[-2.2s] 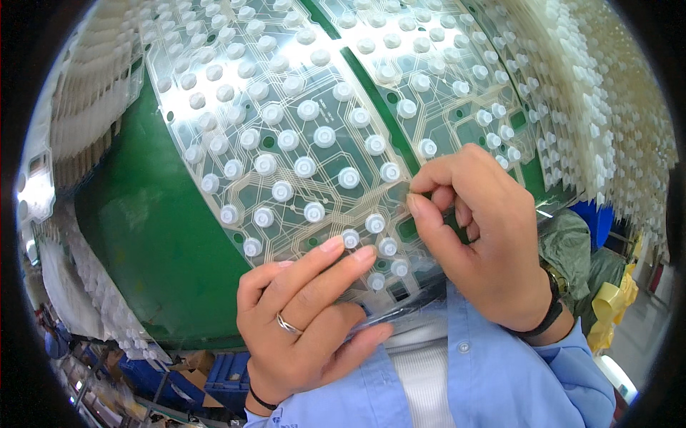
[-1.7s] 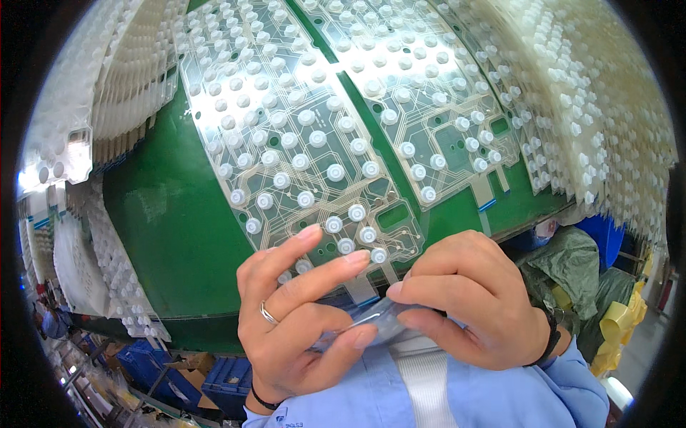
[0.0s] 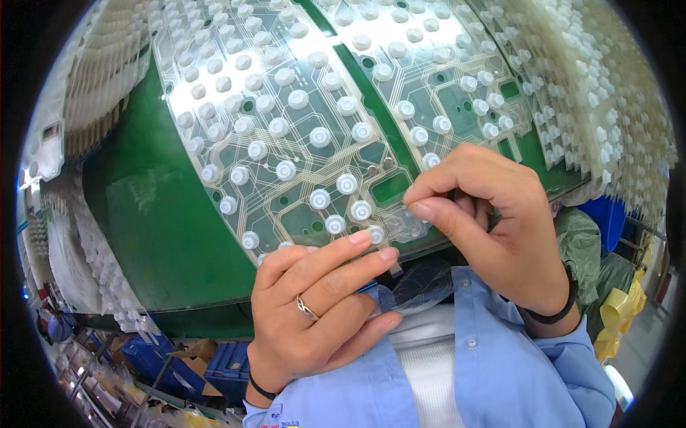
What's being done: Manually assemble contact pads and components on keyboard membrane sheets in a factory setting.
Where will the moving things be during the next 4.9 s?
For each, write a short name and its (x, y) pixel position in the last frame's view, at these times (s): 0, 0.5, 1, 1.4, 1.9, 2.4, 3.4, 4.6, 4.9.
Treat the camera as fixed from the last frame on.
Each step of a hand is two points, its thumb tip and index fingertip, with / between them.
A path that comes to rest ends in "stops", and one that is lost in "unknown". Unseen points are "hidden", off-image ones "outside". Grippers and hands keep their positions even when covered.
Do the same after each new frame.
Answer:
clear keyboard membrane sheet with white domes: (268, 112) (268, 112) (268, 112) (268, 112) (268, 112) (268, 112) (252, 61) (542, 14) hidden
clear keyboard membrane sheet with white domes: (418, 53) (418, 53) (418, 53) (418, 53) (418, 53) (393, 6) (257, 51) (544, 12) hidden
transparent backing film: (413, 289) (415, 283) (410, 280) (410, 279) (411, 280) (341, 299) (387, 331) (323, 268) (344, 246)
left hand: (394, 314)/(352, 315) (394, 309)/(352, 312) (392, 310)/(353, 312) (392, 310)/(351, 312) (392, 310)/(351, 312) (324, 317)/(289, 324) (372, 321)/(351, 315) (283, 268)/(273, 267) (286, 255)/(275, 249)
right hand: (428, 208)/(419, 202) (429, 197)/(422, 191) (430, 200)/(420, 191) (435, 207)/(420, 190) (436, 206)/(423, 170) (458, 238)/(455, 151) (397, 290)/(380, 258) (617, 148)/(630, 139) unknown

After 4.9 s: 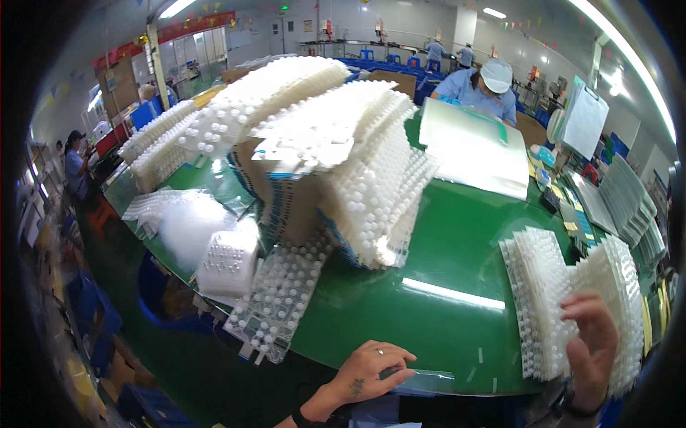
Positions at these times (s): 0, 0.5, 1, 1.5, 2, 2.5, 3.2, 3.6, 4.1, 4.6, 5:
clear keyboard membrane sheet with white domes: hidden hidden (325, 97) (382, 79) (419, 81) (426, 286) (433, 300) (503, 283) (458, 309) (453, 324) (453, 324)
clear keyboard membrane sheet with white domes: hidden hidden (323, 100) (381, 82) (419, 84) (422, 290) (426, 302) (415, 301) stops
transparent backing film: (423, 382) (416, 371) (420, 369) (424, 367) (421, 367) (401, 397) (419, 412) (449, 411) (434, 399) (442, 404) (456, 409)
left hand: (397, 377)/(387, 375) (403, 368)/(396, 362) (407, 363)/(402, 356) (405, 362)/(399, 354) (407, 361)/(399, 354) (386, 388)/(377, 384) (393, 390)/(387, 398) (432, 406)/(423, 400) (414, 407)/(403, 396) (445, 413)/(434, 404) (455, 421)/(444, 409)
right hand: (554, 341)/(552, 309) (269, 176)/(281, 119) (324, 93)/(327, 99) (413, 58)/(400, 63) (468, 79)/(458, 64) (429, 367)/(418, 348) (401, 381)/(413, 345) (525, 345)/(524, 321) (462, 380)/(460, 363) (454, 403)/(458, 391) (467, 409)/(473, 399)

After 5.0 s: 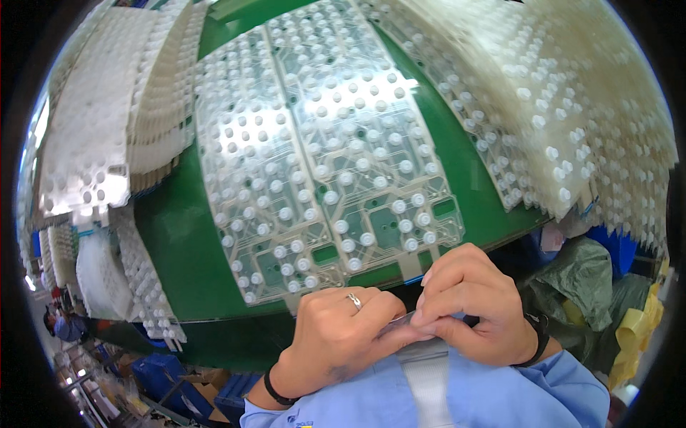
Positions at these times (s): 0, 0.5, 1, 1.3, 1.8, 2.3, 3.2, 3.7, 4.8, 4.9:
transparent backing film: (405, 321) (410, 311) (405, 316) (406, 315) (406, 315) (406, 311) (430, 305) (428, 327) (434, 310) (433, 310)
left hand: (419, 331)/(388, 319) (392, 328)/(357, 311) (393, 328)/(359, 314) (393, 330)/(359, 315) (392, 328)/(360, 315) (390, 322)/(363, 311) (426, 326)/(397, 317) (439, 353)/(390, 331) (426, 322)/(392, 316) (426, 322)/(392, 317)
right hand: (424, 323)/(425, 311) (469, 221)/(470, 215) (456, 213)/(456, 208) (456, 213)/(457, 209) (454, 210)/(454, 205) (456, 216)/(461, 189) (444, 323)/(443, 294) (445, 332)/(448, 325) (467, 237)/(465, 233) (467, 236)/(465, 233)

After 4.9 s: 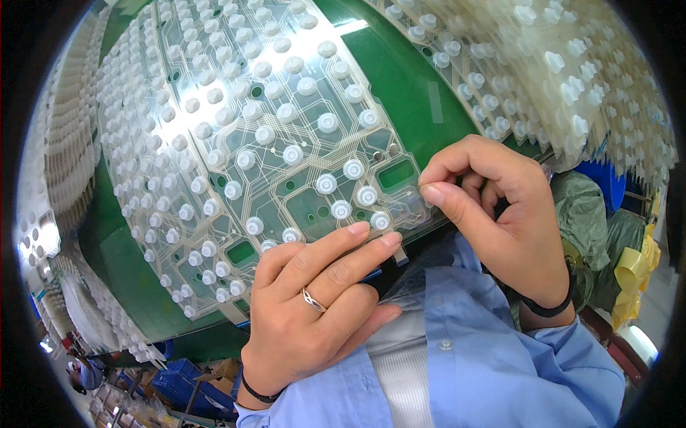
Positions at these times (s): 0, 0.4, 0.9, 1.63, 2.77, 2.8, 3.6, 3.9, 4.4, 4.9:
clear keyboard membrane sheet with white domes: (273, 107) (273, 107) (273, 107) outside hidden hidden hidden hidden hidden hidden
transparent backing film: (405, 294) (407, 293) (404, 295) (419, 345) hidden hidden hidden hidden hidden hidden
transparent film with contact pads: hidden hidden hidden hidden (96, 305) (96, 306) (180, 309) (328, 313) (333, 339) (314, 314)
left hand: (398, 310)/(351, 310) (399, 309)/(352, 308) (393, 313)/(347, 313) (377, 364)/(352, 350) (105, 312)/(102, 309) (102, 313)/(103, 308) (224, 346)/(186, 324) (300, 328)/(260, 289) (307, 324)/(284, 282) (300, 323)/(283, 308)
right hand: (438, 191)/(434, 188) (434, 196)/(433, 185) (440, 182)/(445, 156) (633, 165)/(626, 79) (313, 293)/(256, 244) (314, 288)/(258, 238) (306, 261)/(266, 205) (364, 248)/(332, 230) (354, 300)/(321, 254) (354, 310)/(348, 276)

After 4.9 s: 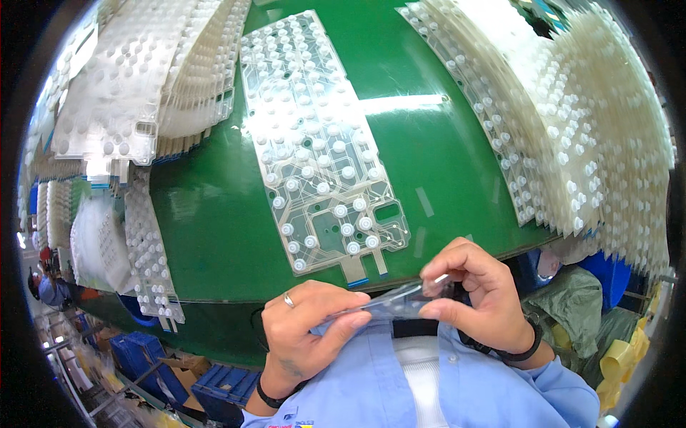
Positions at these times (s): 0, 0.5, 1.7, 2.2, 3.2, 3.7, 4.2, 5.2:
transparent film with contact pads: (394, 302) (394, 303) (412, 312) (413, 306) (405, 298) (404, 306) (402, 318) (408, 315)
left hand: (368, 314)/(362, 298) (369, 322)/(358, 310) (393, 329)/(375, 317) (392, 325)/(375, 311) (378, 321)/(356, 314) (373, 313)/(356, 314) (374, 307)/(353, 313) (383, 325)/(356, 324)
right hand: (421, 305)/(424, 281) (432, 291)/(436, 276) (431, 236)/(430, 233) (431, 235)/(429, 229) (440, 306)/(440, 270) (437, 310)/(440, 279) (467, 268)/(468, 260) (432, 213)/(430, 208)

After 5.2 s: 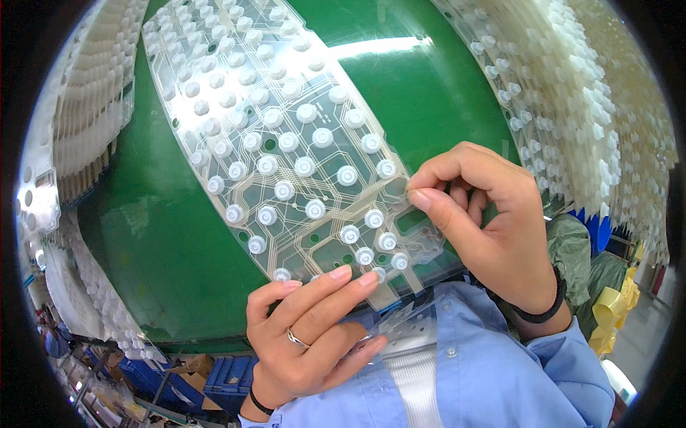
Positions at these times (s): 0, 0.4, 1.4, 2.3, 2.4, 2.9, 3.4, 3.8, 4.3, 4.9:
clear keyboard membrane sheet with white domes: (277, 134) (277, 134) (316, 135) hidden hidden hidden hidden hidden hidden hidden
transparent film with contact pads: (405, 326) (404, 326) (407, 352) (367, 321) (367, 319) (361, 303) (371, 283) (373, 265) (385, 262) (378, 384)
left hand: (376, 338)/(345, 340) (381, 342)/(345, 343) (372, 369)/(348, 356) (334, 307)/(322, 304) (332, 300)/(321, 297) (325, 283)/(313, 275) (336, 263)/(319, 258) (348, 255)/(333, 242) (357, 253)/(339, 245) (320, 382)/(304, 375)
right hand: (424, 196)/(422, 190) (425, 196)/(423, 192) (445, 292)/(438, 310) unknown

